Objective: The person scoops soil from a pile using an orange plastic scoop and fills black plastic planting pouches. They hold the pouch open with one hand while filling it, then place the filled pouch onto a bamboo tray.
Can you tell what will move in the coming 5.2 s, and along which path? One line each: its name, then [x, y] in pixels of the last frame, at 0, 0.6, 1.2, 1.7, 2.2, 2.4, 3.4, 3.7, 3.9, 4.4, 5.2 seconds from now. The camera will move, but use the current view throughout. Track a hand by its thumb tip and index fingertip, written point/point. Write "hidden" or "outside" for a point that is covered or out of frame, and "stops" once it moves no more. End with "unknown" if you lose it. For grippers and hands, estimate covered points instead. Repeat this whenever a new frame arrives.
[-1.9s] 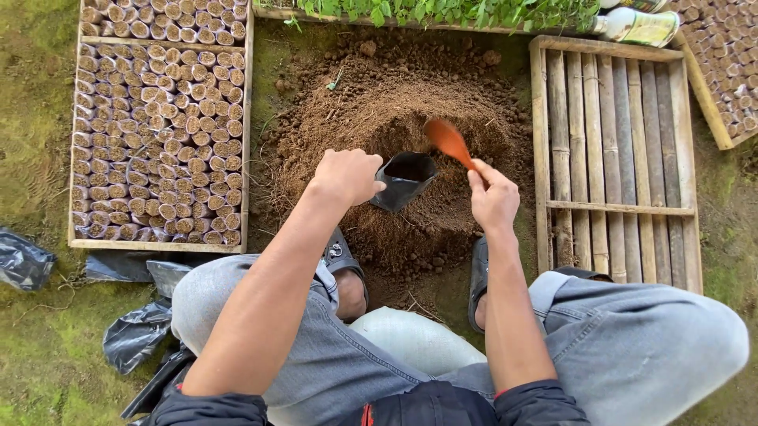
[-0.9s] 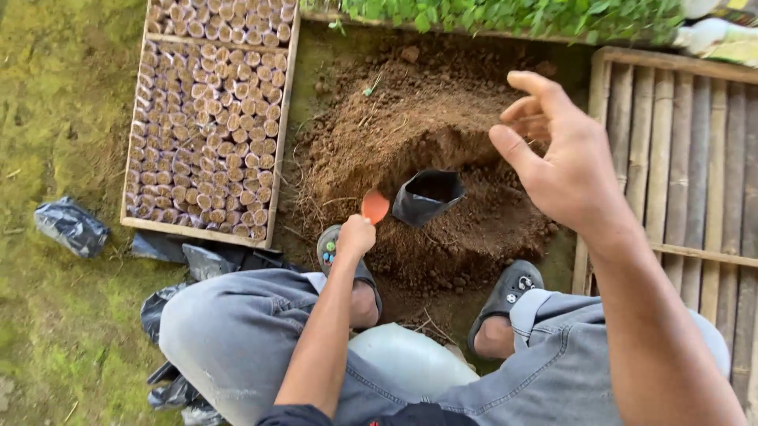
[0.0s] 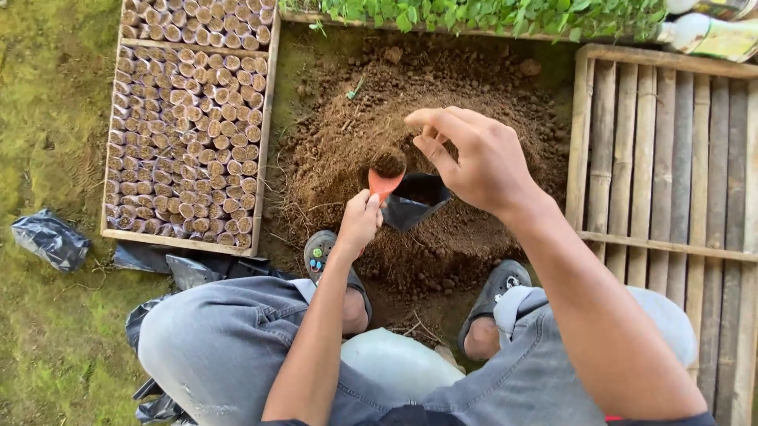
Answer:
orange plastic scoop: [384, 180] [397, 186] [394, 196] [386, 176] [369, 166] [369, 176] [361, 198] [358, 195] [364, 187] [365, 176] [365, 200]
left hand: [373, 196]/[386, 207] [384, 203]/[391, 216] [377, 212]/[375, 220] [380, 200]/[375, 204] [371, 201]/[365, 190] [373, 209]/[364, 193] [354, 204]/[362, 220] [347, 209]/[355, 222] [353, 205]/[359, 218] [355, 199]/[360, 212] [356, 211]/[366, 218]
right hand: [415, 138]/[406, 121] [430, 191]/[435, 193] [426, 187]/[433, 182] [436, 186]/[453, 198] [428, 180]/[435, 189] [429, 190]/[433, 193] [443, 159]/[444, 153] [434, 151]/[435, 147] [433, 161]/[433, 151] [445, 172]/[446, 157] [442, 169]/[445, 152]

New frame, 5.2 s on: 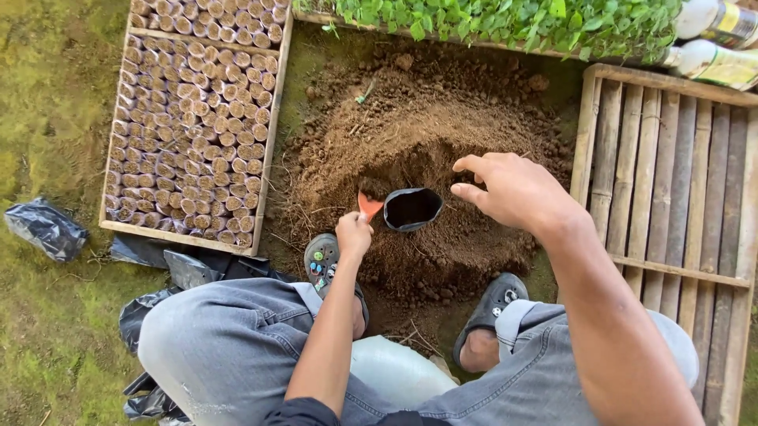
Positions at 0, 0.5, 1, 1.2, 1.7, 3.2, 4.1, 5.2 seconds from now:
orange plastic scoop: [370, 205] [385, 197] [361, 210] [368, 221] [372, 202] [371, 210] [384, 195] [374, 199]
left hand: [360, 216]/[369, 223] [373, 222]/[383, 226] [352, 234]/[356, 228] [363, 244]/[366, 242] [364, 216]/[369, 215] [364, 228]/[368, 226] [379, 221]/[383, 217] [370, 212]/[379, 219]
right hand: [455, 184]/[458, 167] [458, 190]/[459, 171] [464, 194]/[464, 177] [461, 191]/[462, 173] [447, 186]/[451, 168] [455, 191]/[456, 171] [457, 201]/[458, 179] [445, 196]/[453, 176]

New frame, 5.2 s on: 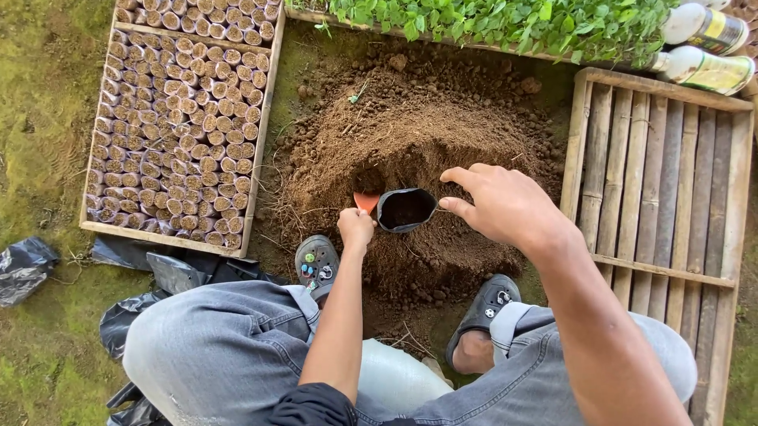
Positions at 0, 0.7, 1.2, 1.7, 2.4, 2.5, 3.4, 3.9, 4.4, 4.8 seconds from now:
orange plastic scoop: [366, 200] [374, 202] [392, 202] [360, 212] [365, 203] [367, 201] [362, 222] [364, 200] [375, 197] [379, 205]
left hand: [361, 213]/[371, 221] [367, 229]/[375, 229] [380, 235]/[379, 224] [352, 228]/[358, 239] [361, 223]/[369, 228] [364, 223]/[370, 224] [353, 241]/[360, 251] [356, 213]/[364, 222] [368, 224]/[377, 227] [367, 232]/[367, 226]
right hand: [441, 198]/[447, 178] [445, 208]/[447, 186] [449, 210]/[452, 186] [435, 206]/[442, 185] [435, 213]/[439, 191] [436, 214]/[439, 190] [446, 210]/[448, 189] [449, 201]/[452, 180] [450, 203]/[452, 182] [456, 207]/[456, 186]

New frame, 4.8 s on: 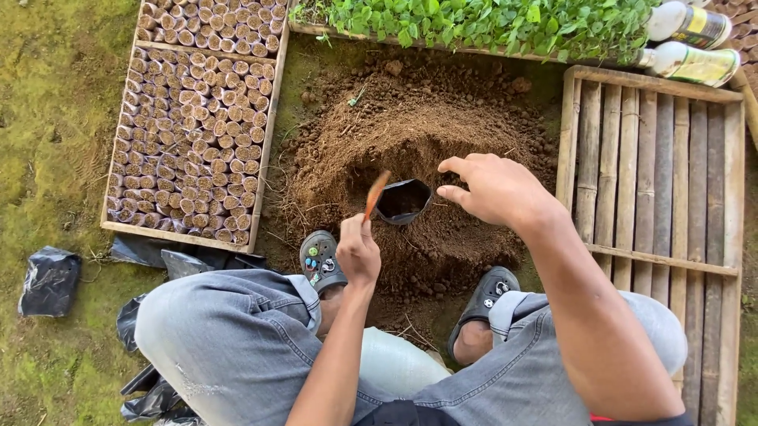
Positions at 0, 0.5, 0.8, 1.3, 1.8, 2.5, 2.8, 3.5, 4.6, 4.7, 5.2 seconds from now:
orange plastic scoop: [375, 195] [364, 205] [367, 190] [372, 192] [384, 199] [368, 181] [374, 156] [471, 157] [482, 225] [474, 228] [462, 195]
left hand: [364, 220]/[365, 216] [360, 222]/[369, 227] [363, 204]/[371, 209] [368, 217]/[377, 224] [373, 226]/[372, 224] [383, 207]/[368, 204] [375, 184]/[381, 183] [482, 185]/[441, 146] [406, 153]/[385, 163] [389, 147]/[380, 157] [381, 120]/[381, 131]
right hand: [441, 185]/[443, 168] [432, 180]/[435, 165] [427, 180]/[433, 165] [429, 184]/[432, 166] [434, 187]/[435, 169] [416, 237]/[420, 220] [401, 213]/[408, 224] [474, 203]/[470, 212] [484, 245]/[483, 239] [479, 243]/[475, 239] [478, 216]/[471, 210]

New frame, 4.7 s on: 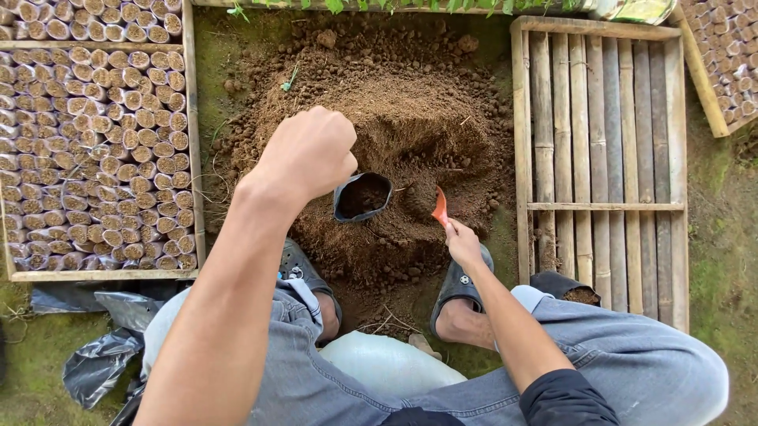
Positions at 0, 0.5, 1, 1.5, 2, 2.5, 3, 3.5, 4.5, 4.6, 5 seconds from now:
orange plastic scoop: [439, 207] [424, 180] [381, 188] [456, 209] [432, 206] [386, 188] [433, 220] [404, 226] [394, 174] [418, 160] [424, 219]
left hand: [335, 153]/[326, 167] [320, 125]/[322, 141] [325, 120]/[328, 138] [302, 110]/[311, 130] [316, 119]/[320, 139] [315, 139]/[318, 154] [315, 146]/[314, 159] [341, 146]/[342, 155] [345, 140]/[345, 150] [341, 142]/[341, 152] [337, 145]/[335, 151]
right hand: [447, 223]/[443, 218] [443, 201]/[435, 194] [409, 208]/[408, 194] [470, 228]/[462, 228] [444, 222]/[436, 228] [419, 207]/[419, 194] [443, 231]/[442, 245] [417, 236]/[414, 248] [419, 199]/[418, 185] [436, 190]/[433, 184] [434, 238]/[430, 243]

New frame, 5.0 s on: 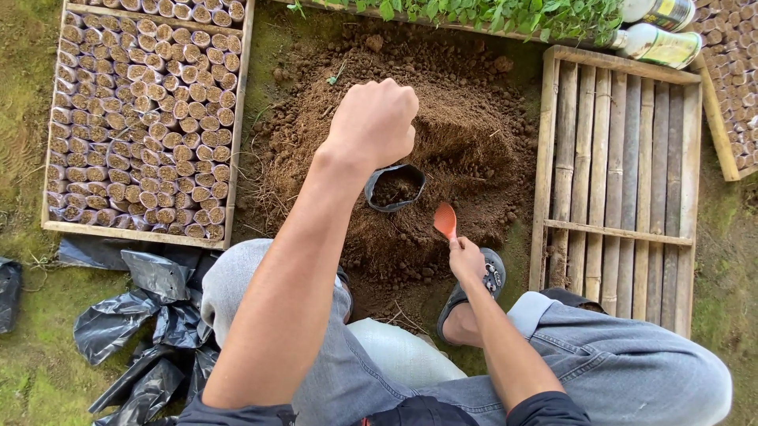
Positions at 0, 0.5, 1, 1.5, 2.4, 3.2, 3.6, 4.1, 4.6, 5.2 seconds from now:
orange plastic scoop: [445, 221] [444, 172] [454, 192] [438, 217] [451, 157] [417, 153] [405, 152] [401, 151] [411, 138] [710, 120]
black plastic planting pouch: [394, 188] [394, 188] [394, 188] [394, 188] [394, 188] [397, 188] [385, 188] [385, 188] [395, 184] [637, 223]
left hand: [393, 127]/[391, 132] [396, 119]/[397, 133] [394, 119]/[396, 134] [398, 118]/[401, 131] [400, 119]/[399, 126] [382, 187]/[366, 202] [360, 186]/[361, 208] [364, 188]/[356, 205] [372, 177]/[372, 201] [571, 172]/[529, 220]
right hand: [453, 240]/[447, 245] [459, 196]/[454, 209] [469, 212]/[461, 221] [450, 230]/[446, 242] [464, 186]/[457, 189] [417, 181]/[422, 193] [411, 183]/[410, 192] [407, 177]/[407, 192] [415, 170]/[413, 190] [661, 186]/[649, 230]

